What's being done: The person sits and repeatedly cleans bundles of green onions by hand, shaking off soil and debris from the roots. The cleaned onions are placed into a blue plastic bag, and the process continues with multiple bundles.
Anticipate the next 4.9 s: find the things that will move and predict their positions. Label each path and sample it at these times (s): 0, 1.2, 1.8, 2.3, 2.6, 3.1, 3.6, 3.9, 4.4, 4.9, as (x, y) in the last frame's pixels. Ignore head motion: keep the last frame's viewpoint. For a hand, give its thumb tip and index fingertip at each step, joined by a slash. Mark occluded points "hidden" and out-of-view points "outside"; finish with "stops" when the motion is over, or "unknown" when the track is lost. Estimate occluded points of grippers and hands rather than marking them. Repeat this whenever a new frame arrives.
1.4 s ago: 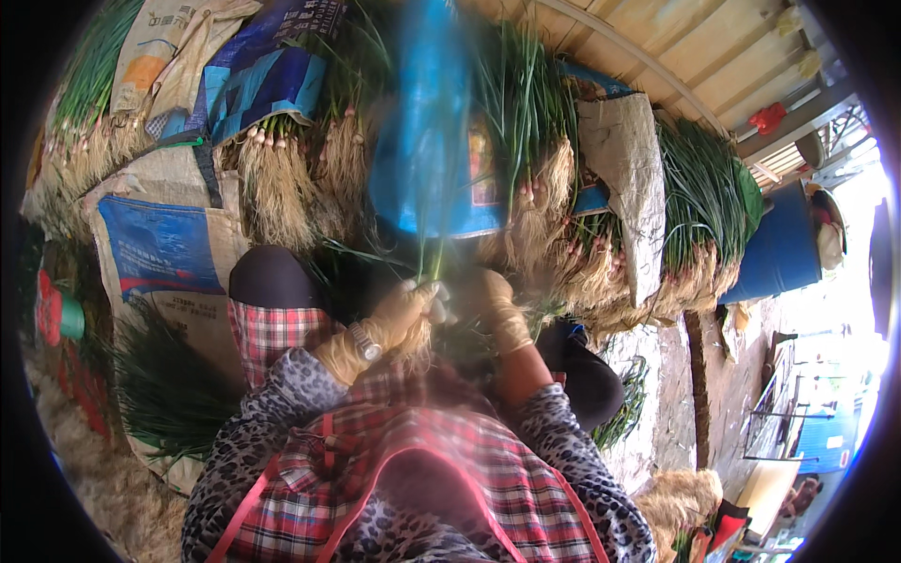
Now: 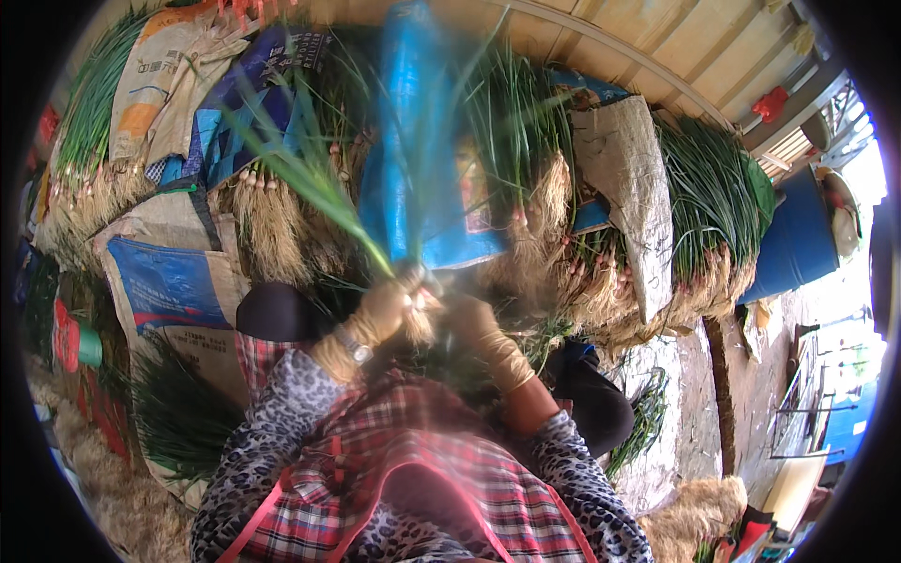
bunch of green onions: (390, 246) (378, 226) (376, 213) (392, 220) (375, 213) (363, 207) (389, 219) (385, 222) (347, 192) (403, 212)
left hand: (415, 260)/(426, 280) (412, 245)/(430, 265) (421, 260)/(414, 260) (430, 258)/(424, 251) (398, 237)/(407, 246) (403, 249)/(414, 241) (436, 261)/(430, 254) (423, 264)/(419, 260) (394, 234)/(401, 224) (439, 257)/(433, 254)
right hand: (441, 315)/(443, 308) (428, 238)/(433, 198) (488, 258)/(487, 252) (464, 241)/(466, 216) (446, 269)/(439, 249) (487, 264)/(484, 259) (469, 274)/(465, 259) (430, 263)/(425, 244) (504, 210)/(503, 204) (462, 220)/(461, 211)

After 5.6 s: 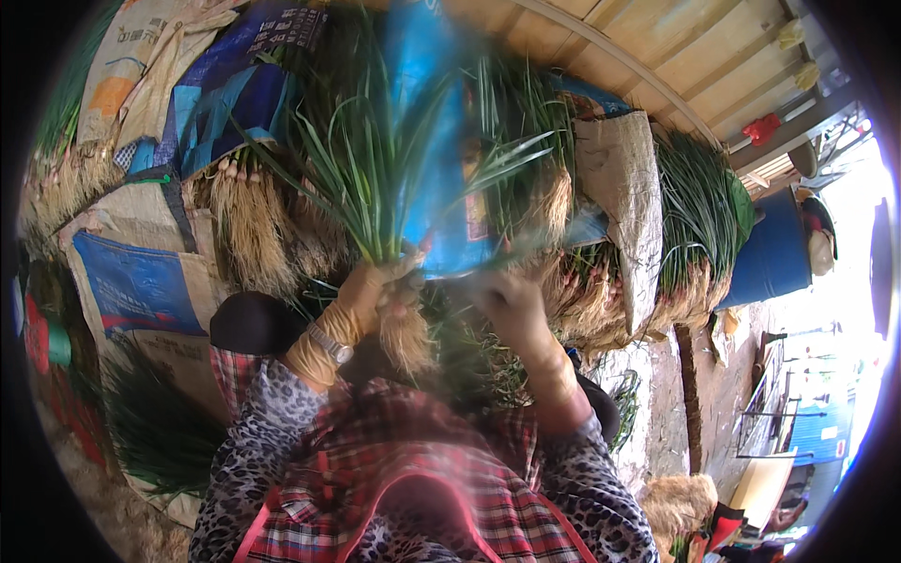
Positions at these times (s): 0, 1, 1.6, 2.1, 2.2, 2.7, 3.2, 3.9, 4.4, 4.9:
bunch of green onions: (376, 225) (383, 228) (379, 213) (359, 212) (357, 211) (344, 221) (366, 231) (375, 236) (369, 232) (366, 231)
loose bundle of green onions: (538, 148) (538, 148) (516, 170) (503, 159) stops
left hand: (402, 256)/(407, 254) (428, 290)/(431, 300) (421, 261)/(417, 279) (397, 254)/(403, 256) (391, 255)/(395, 256) (385, 252)/(386, 252) (415, 279)/(421, 266) (424, 253)/(436, 260) (413, 249)/(428, 265) (416, 246)/(426, 270)
right hand: (460, 291)/(453, 282) (441, 243)/(444, 237) (546, 196)/(543, 160) (446, 236)/(453, 222) (418, 231)/(428, 225) (392, 275)/(390, 252) (483, 335)/(494, 305) (422, 307)/(422, 295) (450, 309)/(444, 306) (442, 340)/(435, 336)

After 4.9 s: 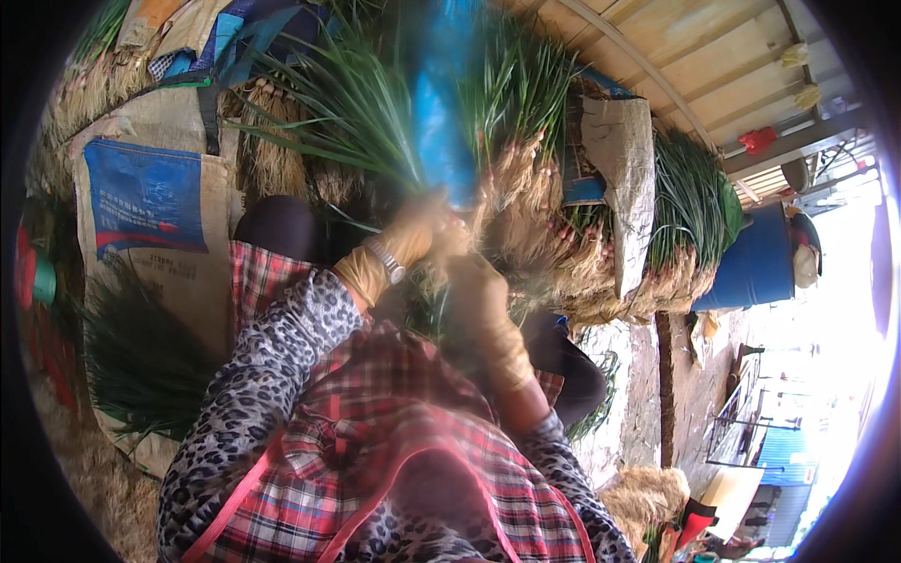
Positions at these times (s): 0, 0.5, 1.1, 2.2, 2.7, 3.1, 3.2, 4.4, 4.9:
bunch of green onions: (401, 158) (408, 159) (408, 163) (412, 141) (393, 161) (389, 169) (383, 175) (382, 162) (389, 184)
left hand: (443, 181)/(448, 204) (446, 172)/(450, 195) (445, 175)/(455, 199) (444, 208)/(439, 198) (423, 213)/(424, 213) (423, 216)/(430, 225) (419, 215)/(426, 224) (409, 205)/(415, 223) (423, 230)/(425, 229)
right hand: (456, 269)/(449, 264) (510, 315)/(509, 313) (448, 247)/(448, 248) (511, 170)/(515, 156) (478, 215)/(475, 214) (444, 172)/(448, 140) (422, 215)/(415, 194) (483, 243)/(480, 233) (439, 262)/(436, 246)

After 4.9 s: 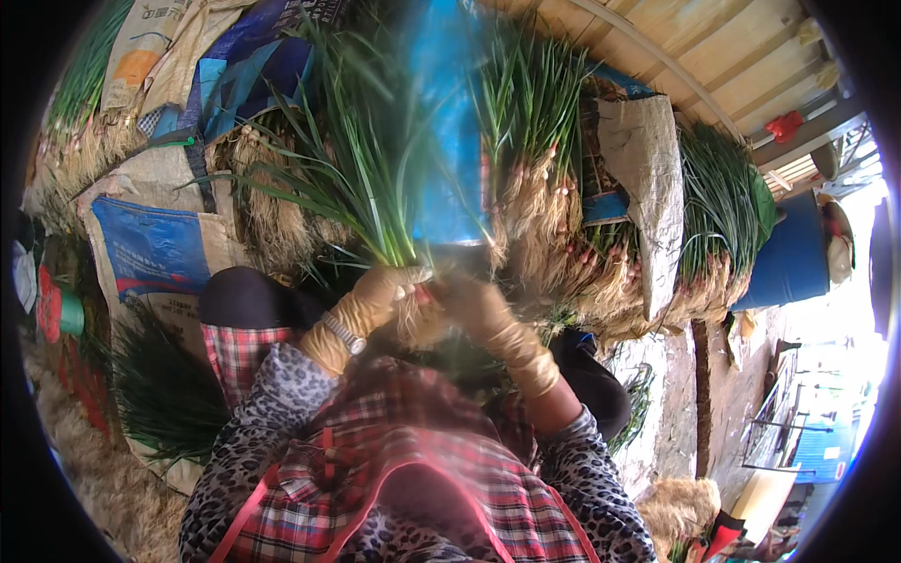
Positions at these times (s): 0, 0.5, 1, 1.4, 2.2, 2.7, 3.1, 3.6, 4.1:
bunch of green onions: (384, 222) (372, 218) (368, 221) (358, 229) (373, 213) (376, 215) (376, 207) (389, 220) (384, 222)
left hand: (421, 271)/(424, 269) (410, 262)/(411, 264) (406, 271)/(409, 262) (396, 279)/(404, 273) (412, 270)/(419, 255) (417, 259)/(425, 259) (403, 258)/(416, 241) (422, 280)/(422, 268) (413, 278)/(419, 288)
right hand: (447, 296)/(442, 280) (473, 249)/(476, 243) (419, 273)/(418, 251) (416, 285)/(407, 269) (486, 230)/(483, 215) (491, 238)/(486, 239) (470, 311)/(468, 306) (467, 259)/(467, 251) (483, 323)/(479, 313)

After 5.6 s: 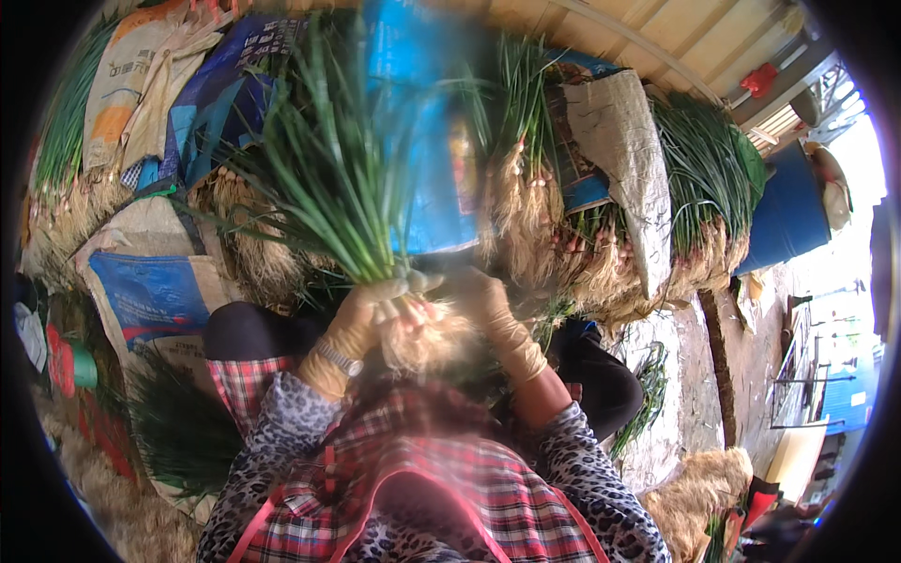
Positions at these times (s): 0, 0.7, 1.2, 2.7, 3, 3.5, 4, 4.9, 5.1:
bunch of green onions: (362, 232) (368, 222) (374, 215) (345, 232) (379, 245) (381, 246) (333, 229) (349, 211) (354, 217)
left hand: (404, 283)/(410, 282) (398, 280)/(425, 253) (397, 274)/(417, 252) (386, 287)/(385, 268) (412, 297)/(411, 288) (394, 312)/(413, 301) (391, 299)/(388, 297) (387, 276)/(391, 270) (395, 278)/(395, 272)
right hand: (448, 285)/(448, 278) (514, 178)/(522, 170) (520, 186)/(522, 180) (509, 303)/(504, 283) (445, 286)/(445, 283) (528, 343)/(506, 347) (505, 190)/(515, 189) (499, 284)/(504, 283) (525, 188)/(531, 188)

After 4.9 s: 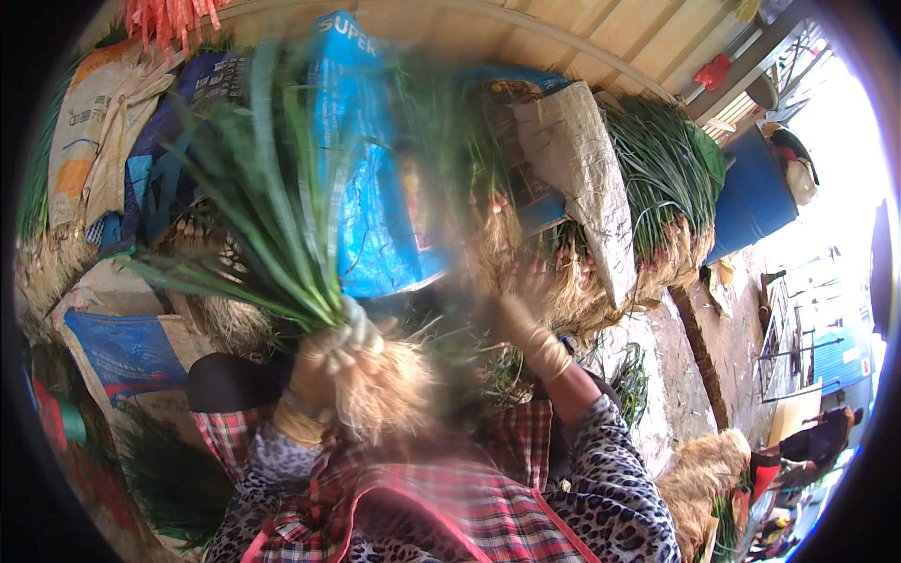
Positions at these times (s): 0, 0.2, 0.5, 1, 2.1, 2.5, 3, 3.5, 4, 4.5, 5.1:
bunch of green onions: (303, 267) (308, 272) (306, 263) (331, 271) (311, 274) (310, 277) (309, 275) (291, 287) (318, 265) (312, 277) (310, 266)
left hand: (347, 330)/(351, 322) (355, 330)/(355, 323) (348, 319)/(356, 308) (366, 323)/(374, 323) (330, 319)/(346, 326) (337, 318)/(356, 325) (343, 314)/(365, 318) (320, 348)/(355, 304) (355, 321)/(363, 310) (339, 342)/(359, 324) (348, 320)/(356, 322)
right hand: (464, 314)/(469, 313) (481, 217)/(487, 215) (461, 198)/(466, 202) (407, 334)/(401, 338) (411, 282)/(406, 265) (424, 263)/(416, 261) (375, 285)/(360, 280) (481, 264)/(476, 261) (446, 278)/(443, 266) (477, 225)/(476, 204) (481, 195)/(478, 196)

